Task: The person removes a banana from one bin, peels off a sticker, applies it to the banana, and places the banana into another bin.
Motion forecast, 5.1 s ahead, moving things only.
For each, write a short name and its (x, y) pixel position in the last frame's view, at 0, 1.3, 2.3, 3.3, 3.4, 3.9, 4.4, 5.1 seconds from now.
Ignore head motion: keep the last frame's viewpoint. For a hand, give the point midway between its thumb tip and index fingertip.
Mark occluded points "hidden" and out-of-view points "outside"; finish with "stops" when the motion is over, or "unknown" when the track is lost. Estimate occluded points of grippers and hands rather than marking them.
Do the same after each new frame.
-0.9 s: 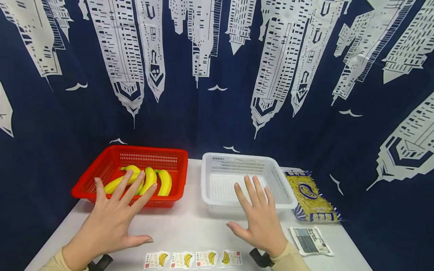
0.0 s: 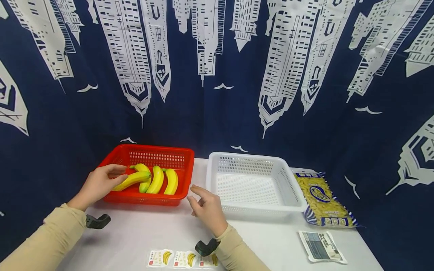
long yellow banana: (132, 179) (133, 178) hidden (140, 163) (142, 162) (163, 170) (185, 193) (195, 226)
left hand: (132, 172) (125, 189) unknown
right hand: (193, 194) (187, 197) (187, 197) (188, 196) (188, 196) (198, 187) (216, 198) (225, 234)

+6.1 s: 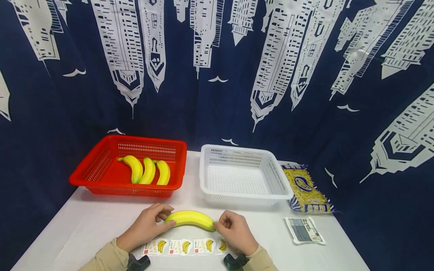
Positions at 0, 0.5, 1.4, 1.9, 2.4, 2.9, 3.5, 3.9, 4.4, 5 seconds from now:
banana label sticker: (155, 246) (155, 246) (155, 246) (166, 251) (180, 218) (182, 211) (181, 222) (183, 224) (183, 223) (183, 219)
white strip of banana stickers: (192, 246) (192, 246) (196, 248) (201, 247) (208, 238) (208, 232) (203, 235) (199, 238) stops
left hand: (180, 217) (177, 211) (180, 216) (177, 211) (176, 207) (188, 220) (188, 222) (188, 224) (187, 223) (185, 221)
right hand: (220, 226) (177, 242) (179, 250) (183, 247) (196, 224) (199, 216) (193, 221) (188, 224) stops

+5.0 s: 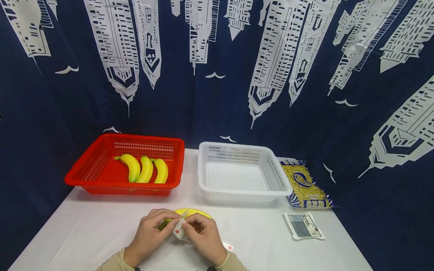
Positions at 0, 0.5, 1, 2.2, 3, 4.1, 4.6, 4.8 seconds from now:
banana label sticker: (181, 218) (178, 213) (175, 213) (171, 217) (168, 216) (161, 210) (159, 197) (163, 201)
white strip of banana stickers: (198, 237) (198, 237) (199, 237) (199, 237) (198, 239) (195, 240) (193, 250) (193, 243)
left hand: (183, 220) (181, 216) (180, 216) (175, 212) (171, 209) (162, 203) stops
right hand: (186, 225) (187, 225) (189, 223) (192, 224) (191, 226) (189, 228) (180, 243) (177, 242)

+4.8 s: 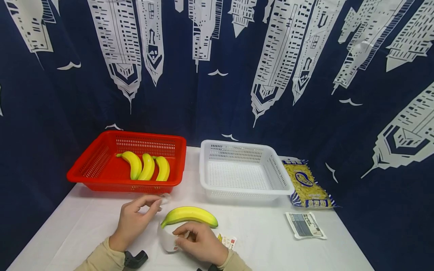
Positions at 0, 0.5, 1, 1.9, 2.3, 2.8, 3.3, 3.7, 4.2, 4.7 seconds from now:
banana label sticker: (165, 199) (178, 209) (187, 222) (183, 218) (184, 218) (188, 212) (187, 214) (186, 214) (187, 213) (186, 211)
left hand: (166, 202) (176, 214) (185, 227) (182, 215) (183, 216) (188, 211) (186, 214) (185, 215) (186, 211) (187, 210)
right hand: (179, 240) (185, 224) (194, 219) (192, 217) (194, 211) (199, 211) (196, 213) stops

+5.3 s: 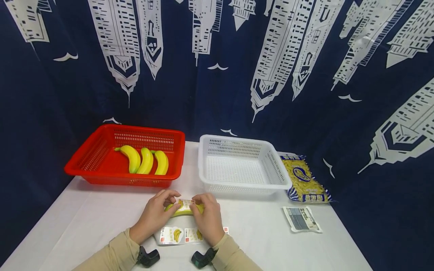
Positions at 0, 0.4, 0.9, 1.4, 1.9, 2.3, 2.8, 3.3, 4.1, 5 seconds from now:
right hand: (195, 203) (198, 207) (195, 210) (194, 207) (194, 205) (195, 202) (196, 203) (195, 202) (196, 203) (207, 206)

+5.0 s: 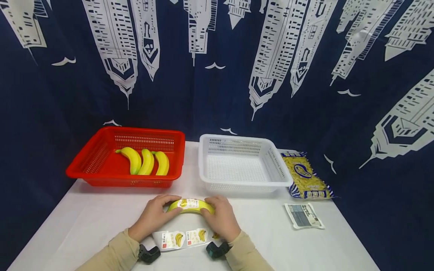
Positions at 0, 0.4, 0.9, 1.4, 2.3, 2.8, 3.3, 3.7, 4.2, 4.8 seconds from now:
long yellow banana: (190, 205) (192, 205) (200, 204) (204, 204) (212, 202) (233, 199) (241, 165) (231, 152) (227, 160) (226, 158)
banana label sticker: (189, 203) (189, 203) (197, 201) (201, 200) (209, 198) (229, 196) (238, 160) (228, 149) (224, 156) (223, 155)
left hand: (186, 204) (187, 205) (186, 195) (204, 180) (207, 177) stops
right hand: (207, 205) (216, 212) (224, 210) (228, 209) (236, 209) (258, 203) (265, 171) (251, 156) (246, 162) (247, 161)

